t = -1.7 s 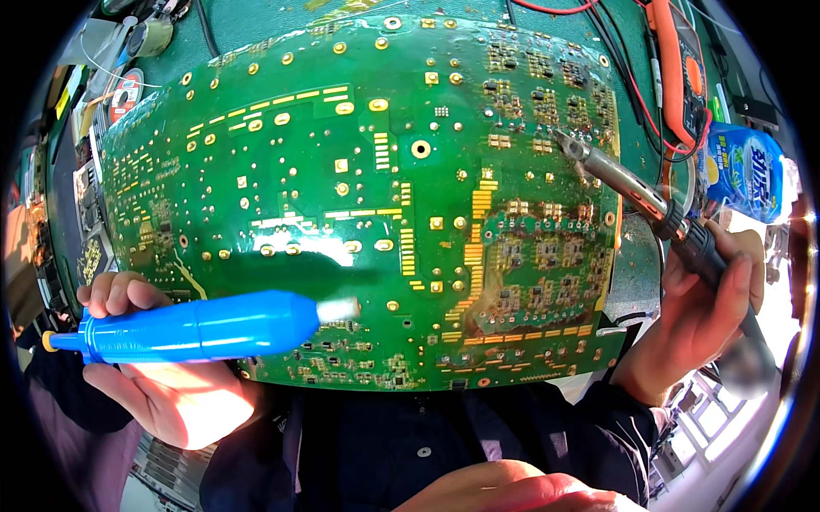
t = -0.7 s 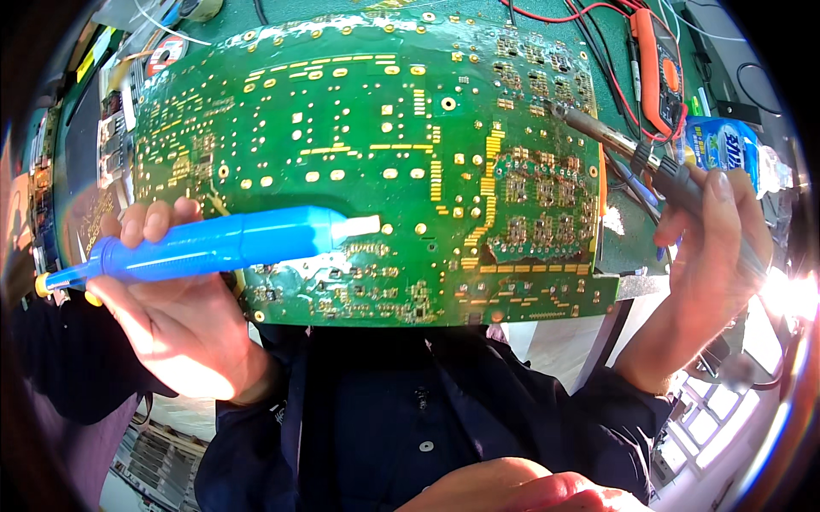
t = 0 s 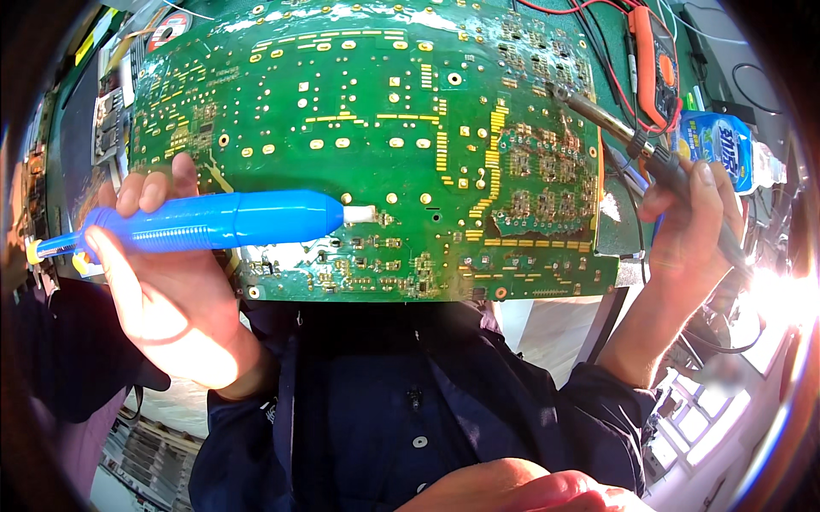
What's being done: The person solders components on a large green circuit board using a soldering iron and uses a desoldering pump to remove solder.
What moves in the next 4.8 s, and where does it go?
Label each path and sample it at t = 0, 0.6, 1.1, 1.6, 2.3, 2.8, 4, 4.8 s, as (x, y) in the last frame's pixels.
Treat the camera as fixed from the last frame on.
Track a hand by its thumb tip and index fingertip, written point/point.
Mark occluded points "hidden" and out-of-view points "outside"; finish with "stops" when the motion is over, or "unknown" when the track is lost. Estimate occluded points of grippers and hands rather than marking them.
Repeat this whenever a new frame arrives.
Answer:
blue desoldering pump: (208, 223) (204, 230) (203, 251) (203, 254) (202, 246) (199, 237) (198, 239) (198, 244)
soldering iron: (647, 148) (704, 204) (637, 194) (618, 189) (607, 190) (603, 185) (618, 188) (622, 184)
left hand: (91, 240)/(115, 181) (83, 250)/(108, 188) (87, 245)/(105, 204) (89, 244)/(106, 204) (86, 255)/(105, 192) (87, 244)/(111, 191) (87, 251)/(115, 195) (88, 250)/(112, 199)
right hand: (701, 160)/(667, 157) (737, 255)/(719, 233) (660, 266)/(680, 220) (635, 256)/(656, 212) (610, 252)/(635, 220) (607, 245)/(629, 215) (627, 242)/(646, 217) (647, 237)/(656, 216)

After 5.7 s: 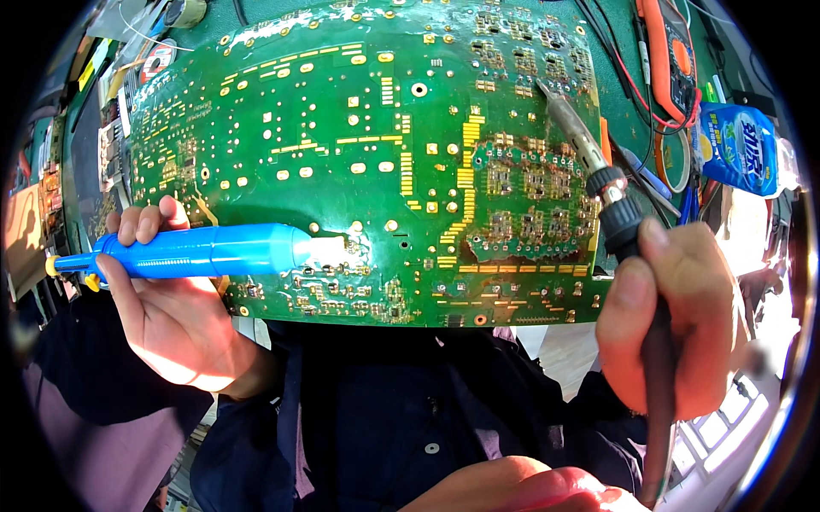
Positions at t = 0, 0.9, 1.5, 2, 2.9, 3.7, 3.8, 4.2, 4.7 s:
blue desoldering pump: (195, 252) (190, 276) (186, 277) (188, 274) (191, 266) hidden outside (395, 494) (398, 488)
soldering iron: (609, 188) (610, 190) (613, 192) (607, 195) (606, 187) hidden hidden (734, 346) outside
right hand: (634, 263)/(652, 223) (632, 261)/(651, 225) (634, 265)/(654, 226) (619, 280)/(645, 238) (622, 269)/(653, 226) unknown

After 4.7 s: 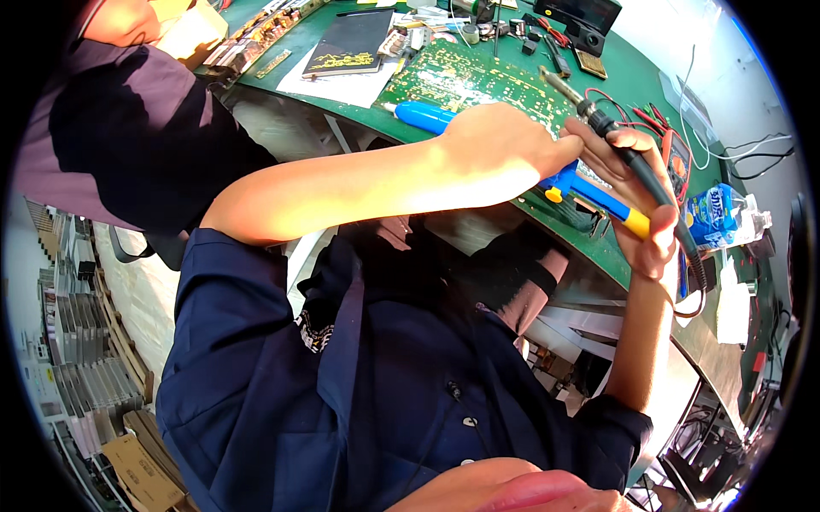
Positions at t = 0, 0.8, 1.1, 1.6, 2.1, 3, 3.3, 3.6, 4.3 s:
blue desoldering pump: (538, 166) (496, 128) (499, 95) (354, 53) (376, 40) stops
soldering iron: (605, 128) (591, 122) (651, 107) (681, 119) (682, 122) (694, 136) (667, 142) (653, 155) (643, 163)
left hand: (538, 166)/(547, 153) (559, 188)/(580, 176) (483, 99)/(505, 82) (370, 31)/(348, 24) (489, 53)/(497, 62) (545, 80)/(537, 83) (581, 78)/(576, 77) (573, 97)/(569, 94) (570, 101)/(575, 102)
right hand: (686, 221)/(609, 124) (576, 204)/(588, 142) (674, 167)/(657, 123) (703, 153)/(684, 129) (708, 155)/(685, 129) (726, 169)/(697, 136) (704, 161)/(681, 145) (674, 158)/(666, 149) (663, 156)/(655, 168)

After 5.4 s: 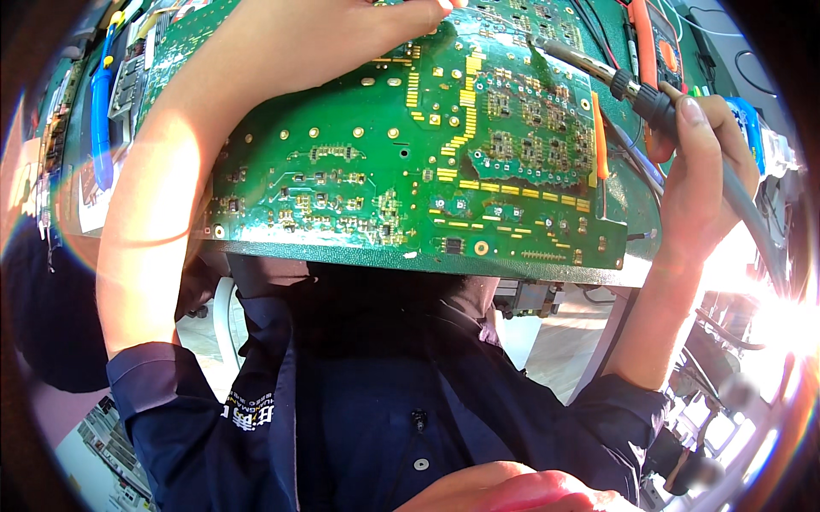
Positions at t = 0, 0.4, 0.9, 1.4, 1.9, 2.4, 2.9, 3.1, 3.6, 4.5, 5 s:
left hand: (434, 11)/(445, 4) (437, 11)/(448, 5) (443, 12)/(454, 6) (440, 12)/(455, 4) (451, 7)/(466, 1) (441, 7)/outside (451, 10)/(461, 3) (457, 8)/(465, 3) (452, 11)/(465, 2) (443, 5)/(457, 0) (446, 7)/(461, 3)
right hand: (681, 93)/(659, 111) (687, 93)/(662, 113) (681, 96)/(661, 111) (680, 97)/(663, 117) (688, 87)/(664, 116) (683, 83)/(664, 103) (685, 86)/(667, 118) (686, 91)/(663, 117) (685, 90)/(660, 106) (691, 78)/(661, 91) (682, 86)/(664, 92)

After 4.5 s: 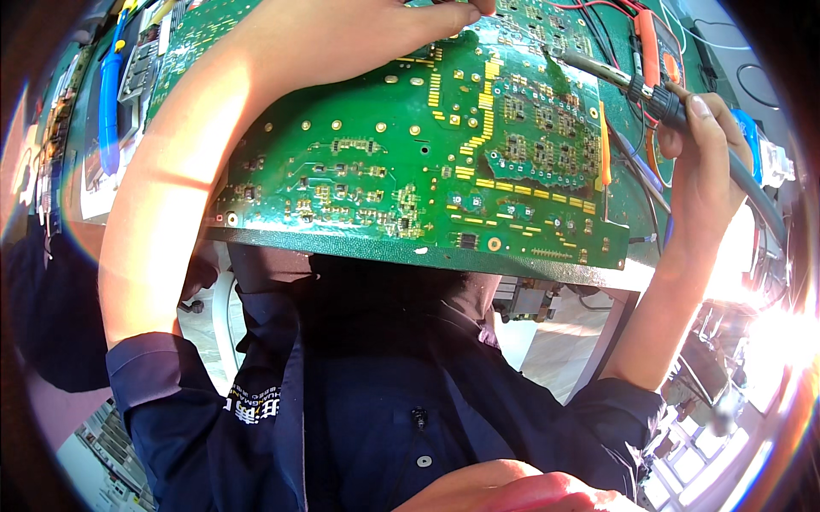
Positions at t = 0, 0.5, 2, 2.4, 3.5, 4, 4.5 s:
thin solder wire: (515, 31) (517, 32) (516, 32) (491, 19) (491, 19) (508, 25) (506, 23)
left hand: (467, 11)/(479, 8) (469, 14)/(482, 10) (459, 13)/(469, 9) outside outside outside outside
right hand: (694, 92)/(665, 103) (685, 100)/(667, 104) (688, 98)/(667, 119) (690, 95)/(668, 121) (687, 94)/(666, 121) (681, 94)/(666, 111) (684, 103)/(677, 133)

